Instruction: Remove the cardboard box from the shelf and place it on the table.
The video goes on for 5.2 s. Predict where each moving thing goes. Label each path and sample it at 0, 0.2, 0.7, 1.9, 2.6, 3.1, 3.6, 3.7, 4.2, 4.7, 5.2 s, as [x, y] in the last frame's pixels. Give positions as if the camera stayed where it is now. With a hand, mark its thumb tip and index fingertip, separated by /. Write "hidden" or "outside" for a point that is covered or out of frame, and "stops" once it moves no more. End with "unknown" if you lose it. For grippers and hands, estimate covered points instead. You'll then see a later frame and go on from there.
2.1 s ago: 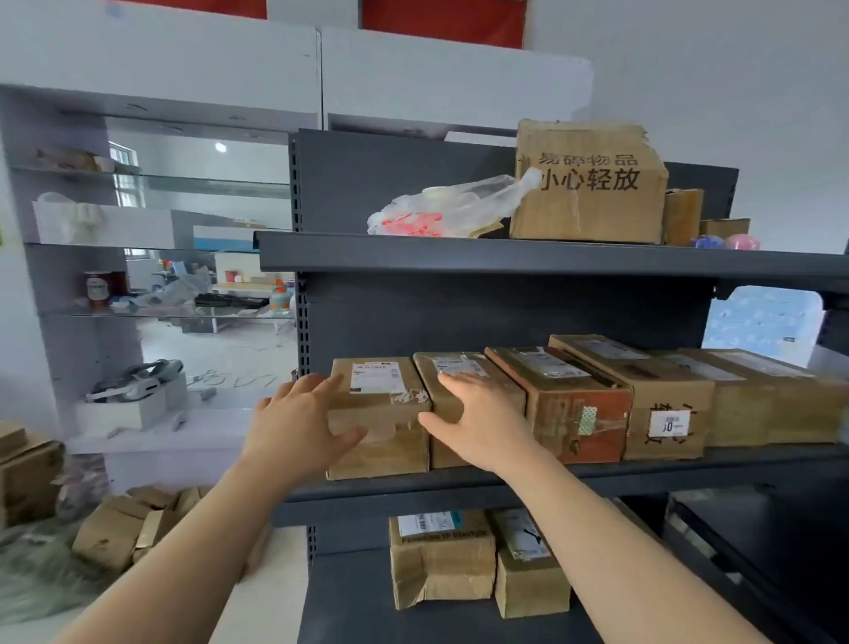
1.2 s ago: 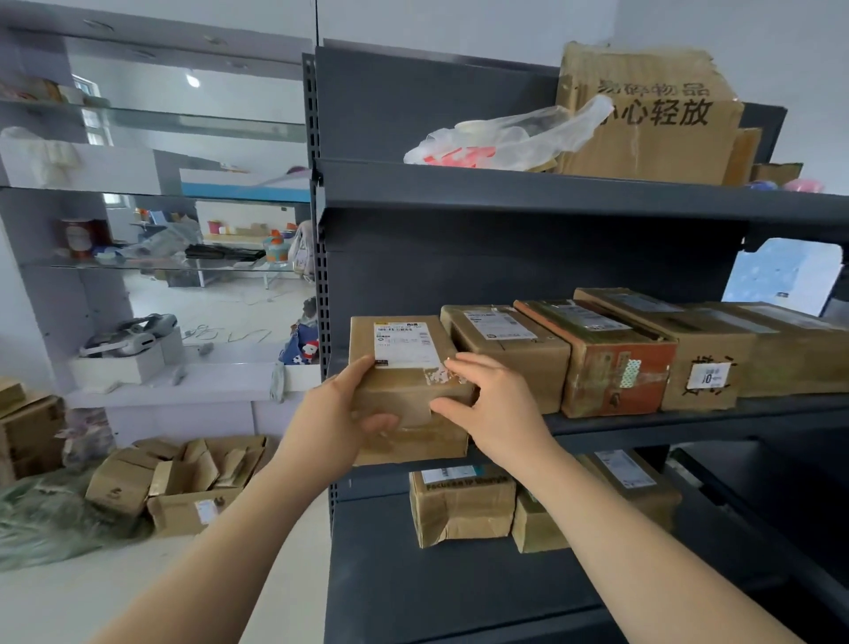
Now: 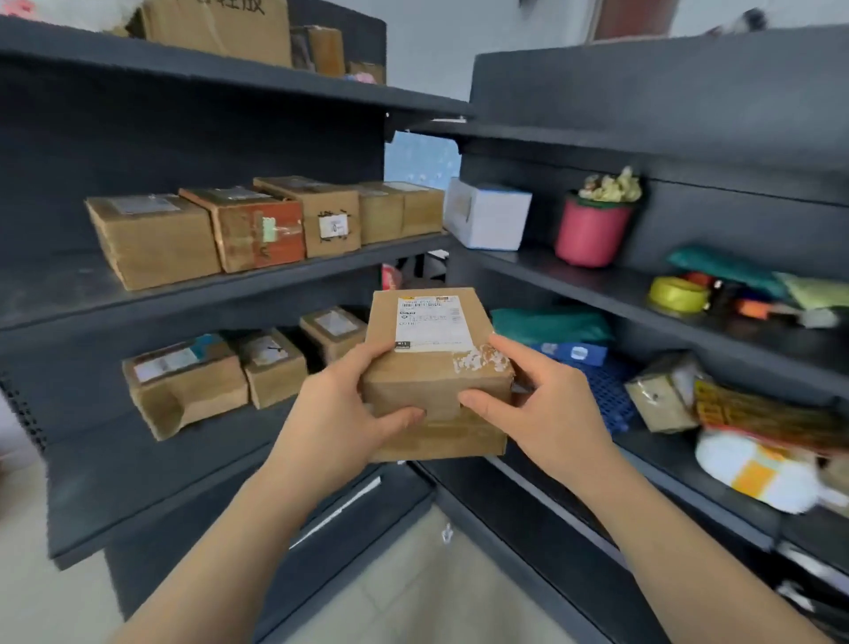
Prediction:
brown box with yellow-cornered label and torn sticker residue: [434, 369] [565, 385] outside hidden hidden hidden hidden hidden hidden hidden hidden
left hand: [422, 418]/[404, 336] [551, 430]/[538, 350] outside unknown
right hand: [461, 399]/[484, 328] [596, 420]/[624, 353] outside unknown

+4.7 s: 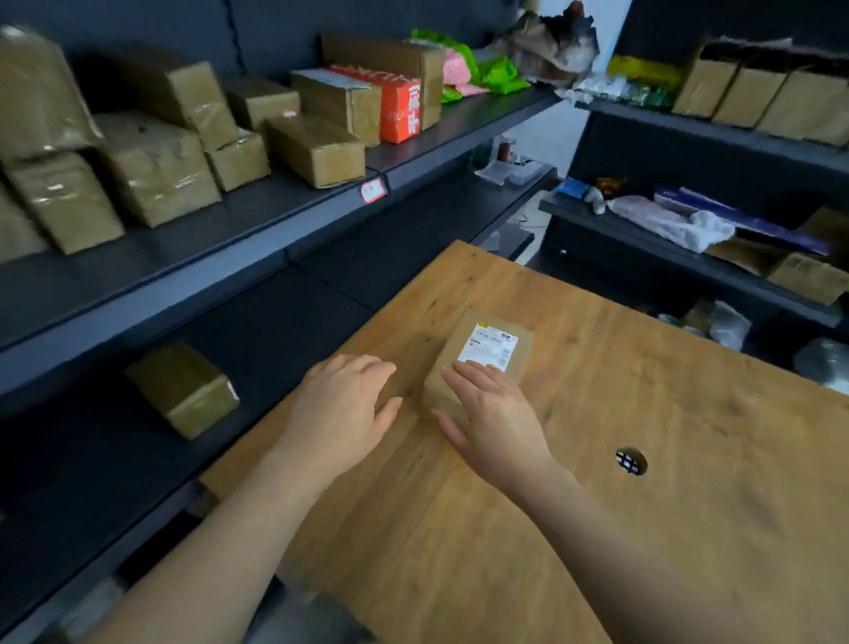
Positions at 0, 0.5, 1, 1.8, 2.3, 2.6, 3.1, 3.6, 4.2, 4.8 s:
left hand: [402, 392]/[396, 357] outside unknown
right hand: [440, 419]/[450, 384] outside/[107, 568] unknown

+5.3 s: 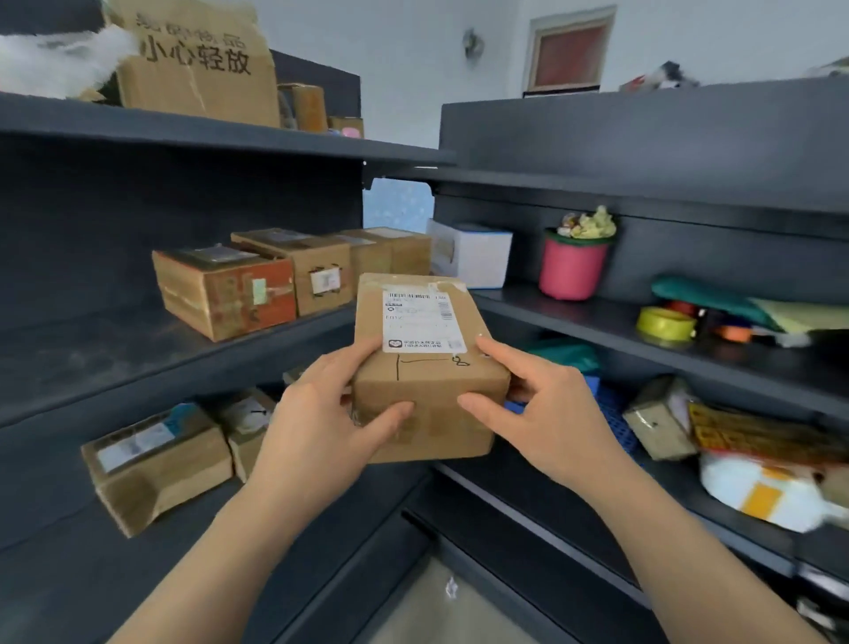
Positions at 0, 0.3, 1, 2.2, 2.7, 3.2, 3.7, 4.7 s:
brown box with white label and handwritten number: [424, 367] [733, 444] outside hidden hidden hidden hidden hidden
left hand: [410, 414]/[386, 331] [702, 486]/[680, 405] outside unknown
right hand: [462, 404]/[473, 336] [766, 483]/[770, 407] outside unknown

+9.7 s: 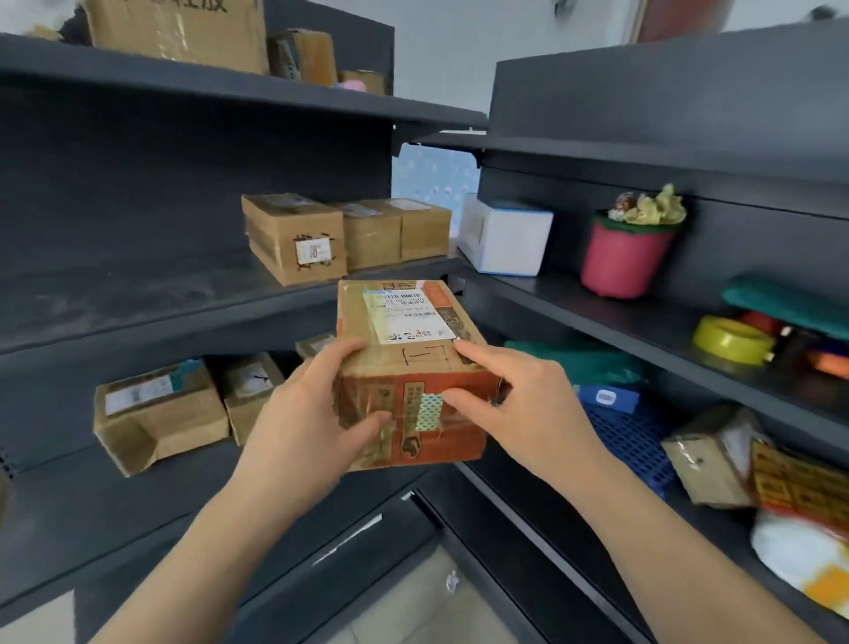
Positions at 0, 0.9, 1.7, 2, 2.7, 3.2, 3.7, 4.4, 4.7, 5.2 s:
orange and brown printed box: [411, 372] outside hidden hidden hidden hidden hidden hidden hidden hidden
left hand: [390, 421]/[370, 341] outside unknown
right hand: [444, 394]/[455, 339] outside unknown

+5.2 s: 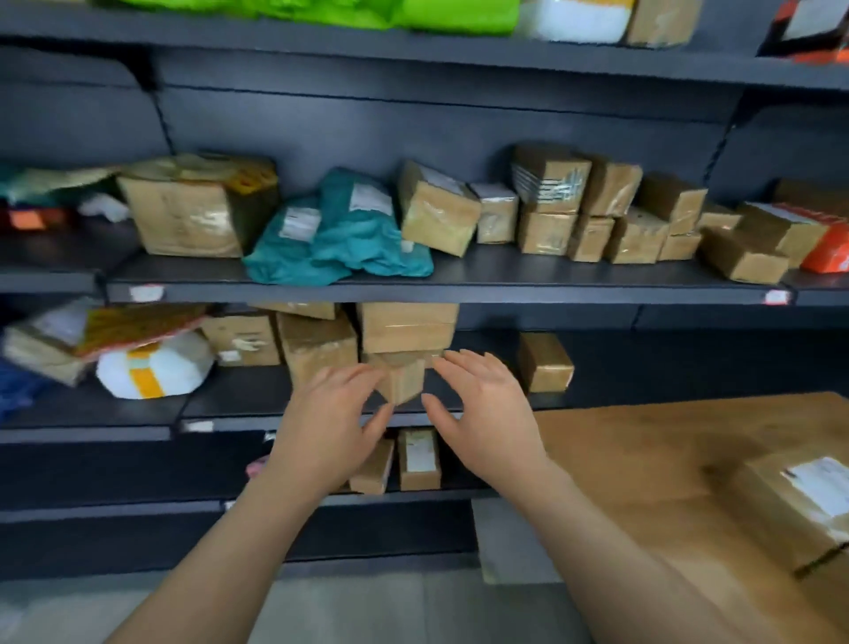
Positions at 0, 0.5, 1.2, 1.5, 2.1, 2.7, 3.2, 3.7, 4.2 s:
left hand: [389, 407]/[383, 375] [41, 420]/[22, 395] outside unknown
right hand: [428, 398]/[437, 368] [93, 380]/[93, 352] outside outside unknown

